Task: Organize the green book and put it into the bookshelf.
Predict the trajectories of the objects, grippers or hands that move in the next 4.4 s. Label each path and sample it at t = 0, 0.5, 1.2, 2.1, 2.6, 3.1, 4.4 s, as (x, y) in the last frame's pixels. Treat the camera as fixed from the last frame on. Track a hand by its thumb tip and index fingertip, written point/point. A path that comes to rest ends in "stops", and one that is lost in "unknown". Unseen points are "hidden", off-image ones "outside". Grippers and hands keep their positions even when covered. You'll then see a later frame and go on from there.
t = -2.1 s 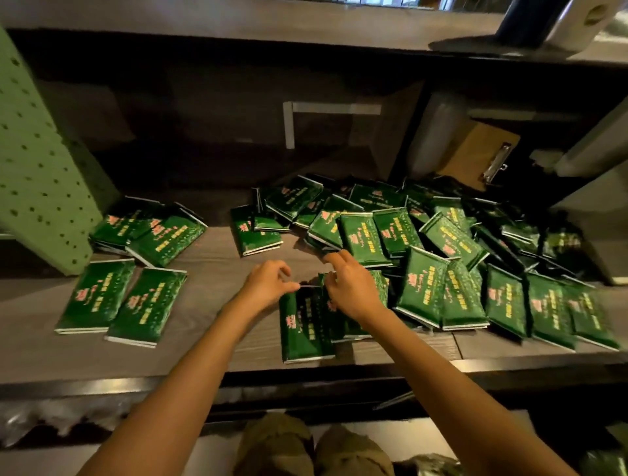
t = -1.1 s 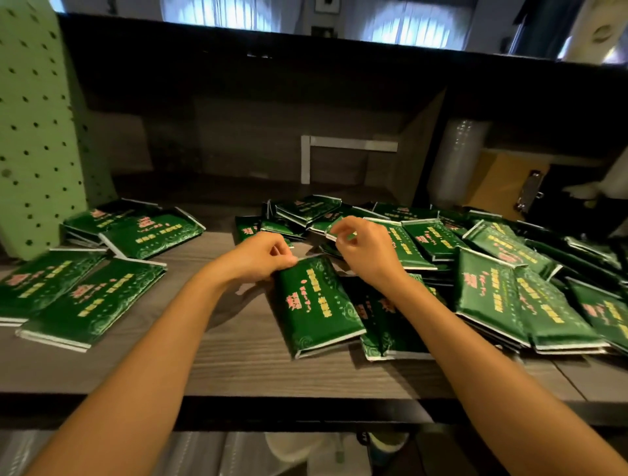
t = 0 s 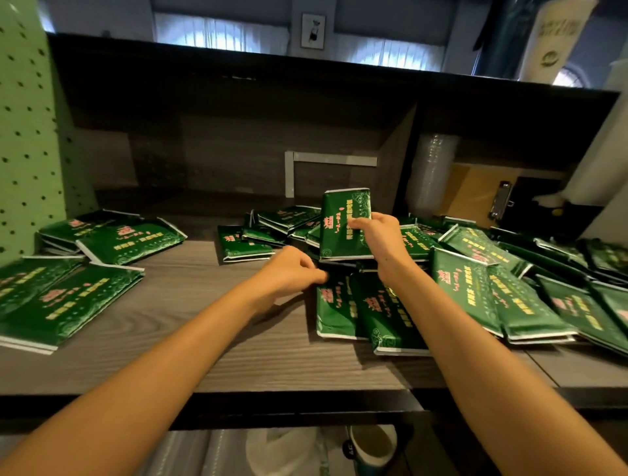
green booklet packet: (346, 225) (332, 229) hidden hidden hidden hidden hidden
green booklet packet: (339, 306) (269, 231) (280, 236) (271, 248) hidden hidden hidden
green booklet packet: (378, 244) (378, 244) (378, 244) (317, 218) (266, 234) (251, 229) hidden
green booklet packet: (336, 232) (336, 232) (336, 232) (336, 232) (336, 232) (308, 244) (283, 230)
left hand: (329, 276)/(321, 286) (247, 221)/(248, 211) (275, 219)/(277, 228) (263, 238)/(251, 233) (259, 219)/(254, 231) (241, 224)/(225, 223) (275, 217)/(259, 228)
right hand: (349, 220)/(343, 217) (336, 232)/(334, 221) (305, 224)/(296, 224) (328, 224)/(328, 214) (291, 246)/(271, 230) (298, 259)/(307, 223) (300, 239)/(314, 204)

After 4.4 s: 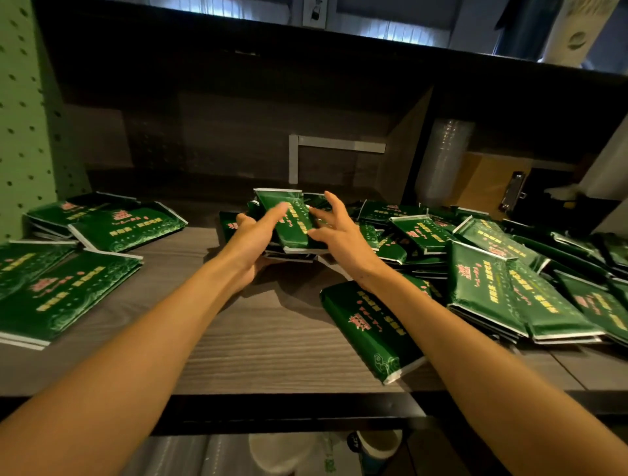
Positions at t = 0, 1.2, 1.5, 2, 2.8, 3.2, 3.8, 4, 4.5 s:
green booklet packet: (289, 218) (269, 227) (276, 230) hidden hidden hidden hidden hidden hidden
green booklet packet: hidden (330, 238) (351, 191) (279, 226) (255, 217) (253, 217) hidden hidden hidden
green booklet packet: (373, 331) (373, 331) (373, 331) (373, 331) (373, 331) (327, 303) (279, 219) (272, 221) (269, 220)
left hand: (282, 204)/(264, 215) (264, 220)/(235, 215) (268, 221)/(244, 218) (263, 200)/(279, 218) (249, 208)/(228, 211) (244, 209)/(219, 209) (262, 208)/(244, 215) (264, 198)/(236, 213) (264, 213)/(241, 216)
right hand: (310, 228)/(324, 190) (346, 241)/(336, 229) (370, 199)/(363, 187) (316, 243)/(282, 226) (309, 261)/(308, 251) (303, 280)/(334, 274) (295, 223)/(300, 211) (280, 218)/(295, 211) (313, 250)/(338, 241)

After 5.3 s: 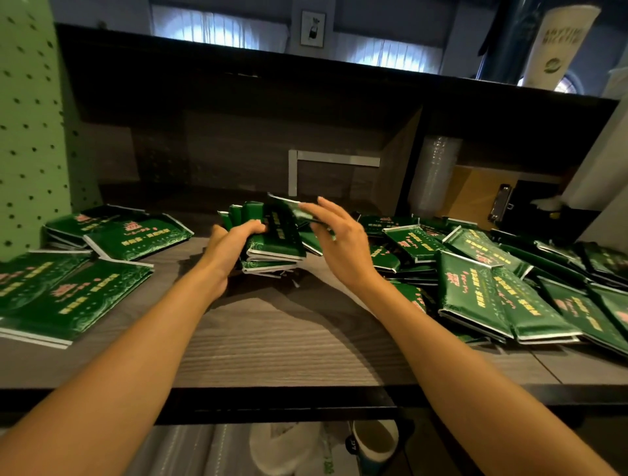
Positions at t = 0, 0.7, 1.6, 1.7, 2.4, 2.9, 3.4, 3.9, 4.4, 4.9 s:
green booklet packet: (299, 211) (260, 223) (259, 221) (256, 219) (242, 209) hidden hidden hidden hidden hidden
stack of green booklet packets: (316, 234) (316, 234) (315, 246) (312, 243) (279, 218) (288, 240) (288, 247) (287, 249) (291, 225) (316, 223)
green booklet packet: hidden hidden hidden hidden hidden (227, 234) (227, 234) (227, 234) (227, 234) (253, 241)
left hand: (262, 225)/(241, 229) (255, 225)/(259, 227) (257, 218)/(242, 221) (254, 217)/(232, 219) (260, 221)/(238, 213) (285, 239)/(274, 211) (285, 219)/(277, 196) (276, 201)/(290, 201) (297, 226)/(278, 209) (231, 233)/(226, 223)
right hand: (315, 222)/(302, 200) (321, 231)/(315, 215) (303, 252)/(341, 250) (306, 250)/(341, 243) (289, 238)/(294, 232) (294, 265)/(293, 204) (291, 272)/(289, 220) (297, 274)/(296, 219) (292, 257)/(293, 228) (319, 229)/(315, 236)

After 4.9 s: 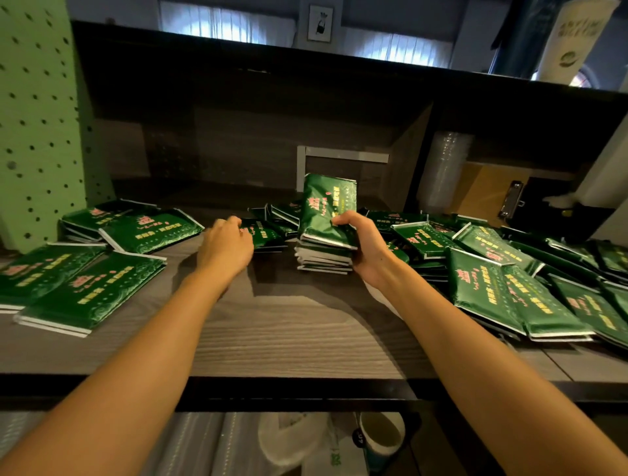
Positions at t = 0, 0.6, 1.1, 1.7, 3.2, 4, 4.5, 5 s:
stack of green booklet packets: (328, 218) (332, 219) (334, 217) (311, 216) (308, 248) (225, 191) outside outside
green booklet packet: (263, 236) (254, 245) (258, 194) (302, 206) hidden hidden hidden hidden
left hand: (242, 228)/(236, 218) (255, 247)/(228, 229) (242, 208)/(228, 185) (288, 219)/(266, 179) (303, 265)/(291, 208) (214, 113)/(221, 133) outside outside
right hand: (329, 224)/(325, 231) (330, 224)/(328, 228) (326, 213)/(347, 215) (312, 186)/(318, 197) (312, 281)/(303, 228) (231, 136)/(235, 165) outside outside

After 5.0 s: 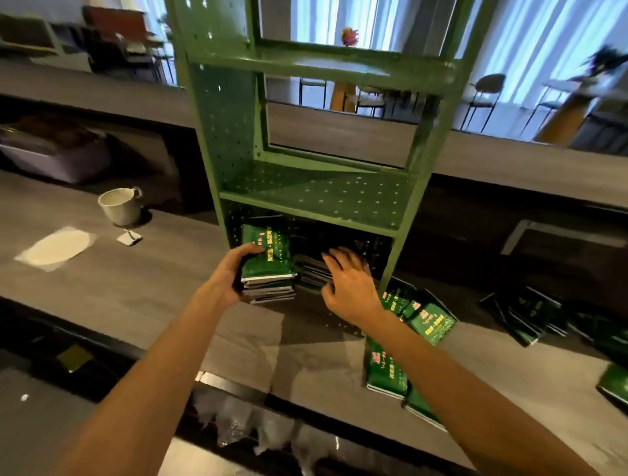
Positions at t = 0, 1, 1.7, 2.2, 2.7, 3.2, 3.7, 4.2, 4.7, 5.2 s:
stack of green booklet packets: (267, 259) (297, 250) (295, 249) (289, 255) (289, 255) hidden hidden hidden hidden hidden
green booklet packet: (615, 383) (615, 383) (615, 383) (615, 383) (615, 383) (619, 385) (546, 369) (539, 368) (551, 342) (544, 347)
left hand: (264, 252)/(273, 257) (293, 233)/(293, 243) (267, 216)/(286, 232) (312, 256)/(316, 252) (527, 339)/(523, 331) (614, 372)/(601, 371) (526, 353)/(519, 342) (546, 377)/(531, 335) (555, 365)/(541, 343) (564, 363)/(566, 359)
right hand: (325, 280)/(325, 252) (329, 288)/(328, 252) (332, 286)/(332, 250) (374, 307)/(370, 295) (564, 379)/(564, 366) outside (579, 391)/(561, 373) (601, 375)/(595, 359) (593, 380)/(581, 369) (619, 374)/outside

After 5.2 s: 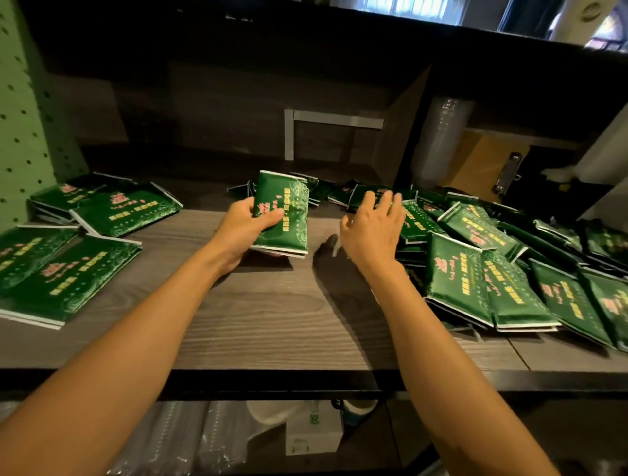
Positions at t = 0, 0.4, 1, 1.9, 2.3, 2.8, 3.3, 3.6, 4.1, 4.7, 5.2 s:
green booklet packet: (282, 213) (274, 214) (260, 210) hidden hidden hidden hidden hidden hidden hidden hidden
green booklet packet: (420, 223) (380, 227) (313, 239) (280, 215) (278, 220) (264, 211) (269, 213) (262, 209) (255, 208) (273, 218) hidden
green booklet packet: hidden (399, 234) (399, 234) (399, 234) (397, 233) (316, 235) (317, 211) (307, 197) (305, 197) (310, 211) (284, 230)
left hand: (282, 211)/(283, 205) (268, 204)/(264, 201) (253, 199)/(249, 197) (274, 209)/(270, 205) (272, 217)/(270, 207) (259, 210)/(255, 199) (263, 209)/(257, 198) (260, 208)/(254, 198) (249, 200)/(244, 195) (273, 207)/(277, 197) (298, 222)/(288, 214)
right hand: (349, 215)/(373, 193) (336, 235)/(347, 217) (302, 240)/(335, 247) (287, 224)/(296, 203) (345, 240)/(370, 224) (317, 234)/(350, 221) (334, 209)/(345, 200) (324, 210)/(326, 204) (336, 198)/(331, 198) (330, 213)/(343, 198) (314, 216)/(336, 190)

